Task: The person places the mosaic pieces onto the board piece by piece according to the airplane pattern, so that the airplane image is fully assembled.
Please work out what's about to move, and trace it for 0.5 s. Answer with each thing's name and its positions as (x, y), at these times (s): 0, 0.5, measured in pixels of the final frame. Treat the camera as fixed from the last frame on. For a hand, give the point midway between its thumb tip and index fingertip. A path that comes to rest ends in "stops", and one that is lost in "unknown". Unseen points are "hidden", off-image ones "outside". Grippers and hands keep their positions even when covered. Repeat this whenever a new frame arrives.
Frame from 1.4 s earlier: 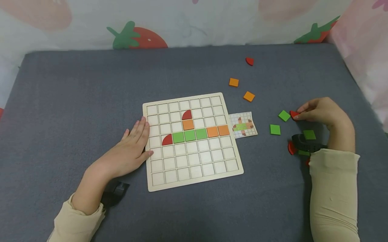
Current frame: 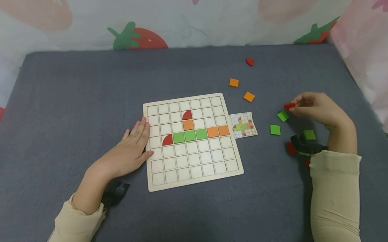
red quarter-circle tile: (290, 107) (261, 106)
right hand: (282, 109) (257, 106)

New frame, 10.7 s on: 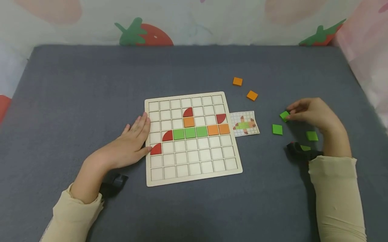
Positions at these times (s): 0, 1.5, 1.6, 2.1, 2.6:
green square tile: (285, 116) (264, 113) (259, 114) (232, 124) (201, 134)
right hand: (277, 114) (258, 113) (253, 114) (228, 123) (201, 133)

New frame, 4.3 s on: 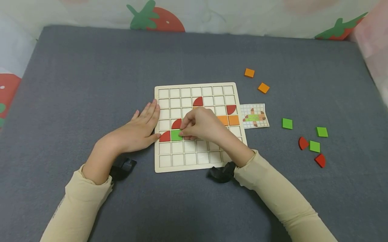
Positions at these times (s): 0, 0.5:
right hand: (180, 133) (201, 127)

